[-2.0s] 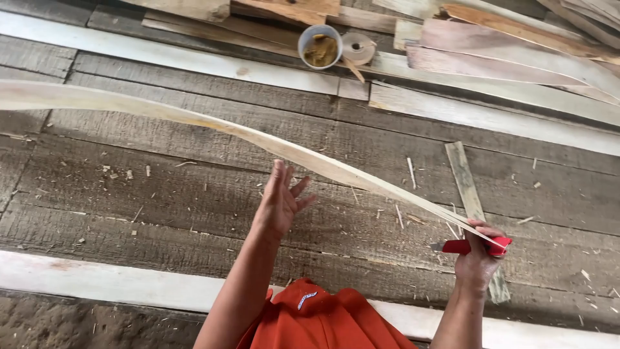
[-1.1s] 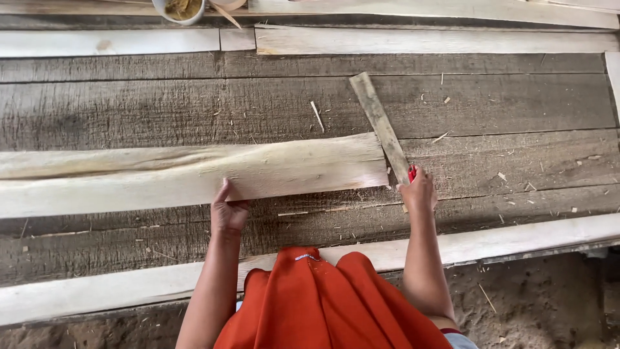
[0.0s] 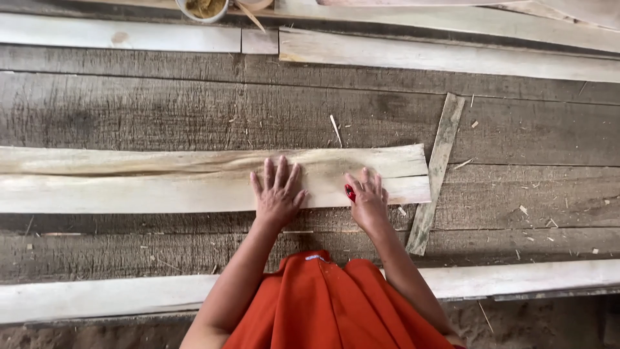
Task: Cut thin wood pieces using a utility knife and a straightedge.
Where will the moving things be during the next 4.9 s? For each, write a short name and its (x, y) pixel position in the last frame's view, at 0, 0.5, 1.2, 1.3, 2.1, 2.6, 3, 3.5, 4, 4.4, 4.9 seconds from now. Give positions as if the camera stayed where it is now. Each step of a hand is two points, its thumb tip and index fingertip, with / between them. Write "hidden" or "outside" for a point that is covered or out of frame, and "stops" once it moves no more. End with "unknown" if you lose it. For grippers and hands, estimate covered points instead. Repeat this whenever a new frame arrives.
long pale wood veneer strip: (213, 180) (230, 181) (261, 180) (261, 177) (251, 172) stops
red utility knife: (352, 194) (420, 199) (444, 211) (454, 212) (340, 203) (351, 187) (350, 183) (348, 182) (369, 187) (345, 170) (344, 173)
weathered wooden straightedge slat: (436, 173) (445, 172) (464, 173) (471, 170) (346, 158) (335, 162) stops
left hand: (305, 192)/(297, 165) (284, 180)/(292, 159) (289, 174)/(286, 143) (295, 170)/(296, 140) (320, 177)/(317, 152) (328, 185)/(329, 157) (328, 187)/(330, 156) stops
right hand: (354, 204)/(347, 178) (415, 205)/(425, 194) (425, 221)/(437, 216) (441, 217)/(441, 214) (328, 208)/(345, 177) (348, 190)/(352, 171) (344, 189)/(350, 160) (341, 194)/(349, 161) (359, 191)/(362, 173) (339, 177)/(342, 155) (336, 187)/(342, 155)

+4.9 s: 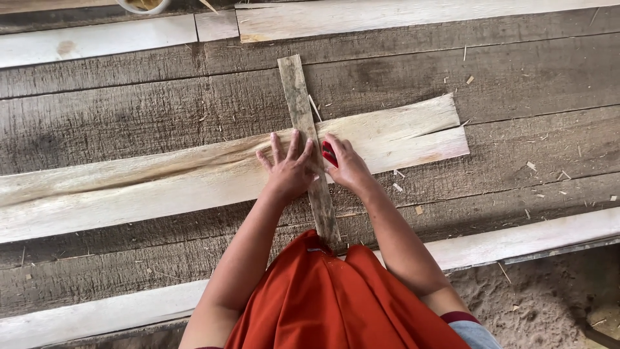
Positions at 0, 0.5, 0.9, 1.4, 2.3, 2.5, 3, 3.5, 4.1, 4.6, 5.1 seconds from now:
red utility knife: (330, 156) (330, 156) (359, 162) (362, 169) (322, 147) (323, 151) (323, 160) (331, 183) (336, 206) (334, 173) (324, 150)
right hand: (325, 172)/(326, 137) (325, 173)/(327, 137) (356, 143)/(360, 134) (373, 185)/(371, 173) (327, 165)/(325, 131) (326, 162)/(324, 130) (329, 180)/(325, 144) (343, 206)/(334, 173) (346, 232)/(336, 194) (339, 189)/(338, 155) (331, 165)/(324, 129)

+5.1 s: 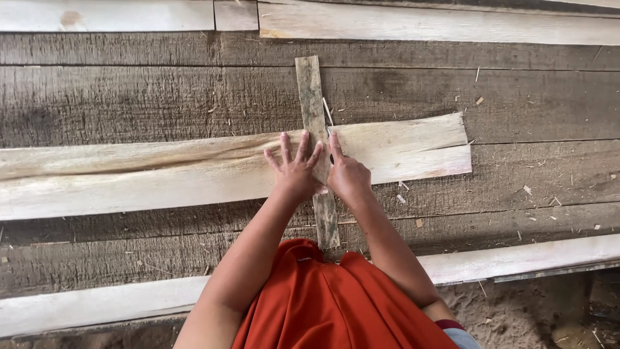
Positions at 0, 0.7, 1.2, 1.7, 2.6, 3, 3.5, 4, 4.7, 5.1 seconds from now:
red utility knife: (332, 155) (336, 193) (337, 203) (337, 218) (331, 153) (335, 189) (333, 157) (334, 171) (338, 174) (332, 157)
right hand: (337, 170)/(335, 134) (347, 219)/(341, 184) (345, 233)/(339, 195) (334, 250)/(343, 206) (337, 174)/(333, 138) (347, 217)/(341, 178) (338, 175)/(335, 140) (342, 196)/(334, 157) (344, 194)/(345, 159) (336, 174)/(332, 140)

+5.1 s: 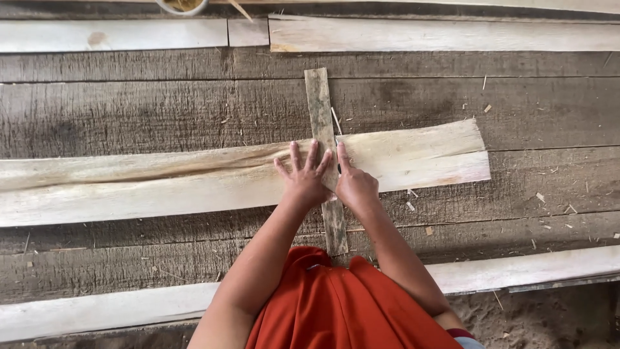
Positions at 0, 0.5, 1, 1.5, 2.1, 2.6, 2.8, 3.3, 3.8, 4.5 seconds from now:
red utility knife: (340, 163) (347, 196) (346, 177) (342, 176) (345, 194) (356, 207) (340, 207) (367, 185) (392, 206) (457, 202)
weathered wooden straightedge slat: (326, 162) (327, 160) (326, 162) (326, 159) (326, 160) (326, 162) (326, 165) (352, 133) (393, 168) (463, 167)
left hand: (332, 197)/(329, 153) (333, 199)/(329, 153) (332, 200)/(330, 154) (330, 196)/(329, 153) (333, 198)/(329, 153) (332, 199)/(329, 153) (326, 198)/(332, 152) (311, 184)/(316, 160) (352, 197)/(355, 172) (368, 194)/(368, 169)
right hand: (344, 180)/(340, 146) (355, 225)/(349, 185) (354, 197)/(351, 163) (350, 198)/(343, 159) (356, 221)/(349, 182) (355, 227)/(368, 198) (331, 221)/(344, 209) (359, 211)/(369, 201) (372, 222)/(378, 223) (441, 210)/(446, 207)

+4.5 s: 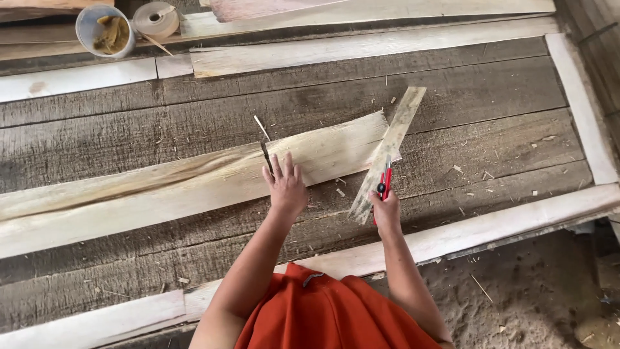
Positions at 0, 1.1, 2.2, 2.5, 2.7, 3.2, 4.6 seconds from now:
short pale wood veneer piece: (329, 153) (327, 159) (304, 133) (301, 135) (302, 136) (305, 137) (342, 110)
red utility knife: (385, 184) (358, 122) (356, 150) (357, 163) (352, 165) (352, 166) (328, 178)
weathered wooden straightedge slat: (387, 155) (384, 172) stops
left hand: (300, 189)/(298, 167) (343, 164)/(335, 142) (319, 168)/(312, 146) (347, 180)/(336, 155) (345, 178)/(336, 154) (309, 184)/(319, 151) (272, 184)/(268, 181)
right hand: (372, 194)/(377, 192) (366, 134)/(363, 119) (348, 160)/(356, 158) (349, 176)/(358, 170) (348, 178)/(355, 170) (346, 183)/(351, 176) (337, 191)/(338, 184)

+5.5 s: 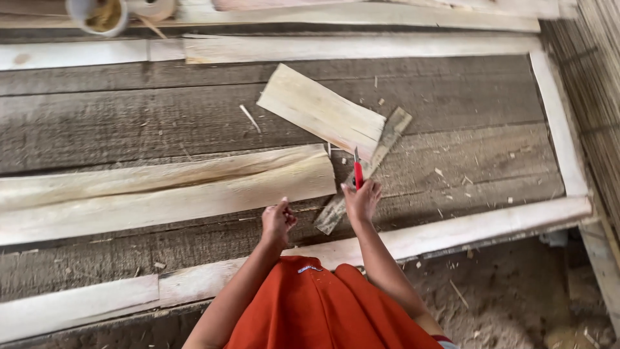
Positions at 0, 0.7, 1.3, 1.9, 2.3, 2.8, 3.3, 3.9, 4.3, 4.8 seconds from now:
long pale wood veneer strip: (169, 193) (193, 189) (193, 188) (176, 192) (209, 191) (202, 192) (193, 198) (247, 194) (283, 186) (283, 181)
red utility knife: (357, 173) (367, 164) (378, 160) (421, 156) (437, 154) (398, 159) (386, 160) (316, 169) (322, 161) (315, 162)
weathered wooden straightedge slat: (365, 170) (372, 165) (369, 167) (407, 164) (427, 148) (387, 150) (369, 148) (300, 174) (309, 167) (308, 171)
left hand: (286, 198)/(290, 210) (307, 196)/(311, 209) (315, 191)/(321, 201) (324, 192)/(328, 199) (343, 221)/(345, 218) (337, 246)/(341, 238) (302, 208)/(302, 210) (285, 204)/(290, 217) (312, 215)/(314, 219) (256, 192)/(237, 171)
right hand: (343, 187)/(361, 185) (367, 181)/(385, 170) (360, 174)/(384, 164) (402, 167)/(411, 163) (406, 162)/(426, 149) (375, 171)/(386, 162) (362, 174)/(376, 168) (294, 197)/(303, 177) (298, 183)/(310, 165) (302, 181)/(310, 169)

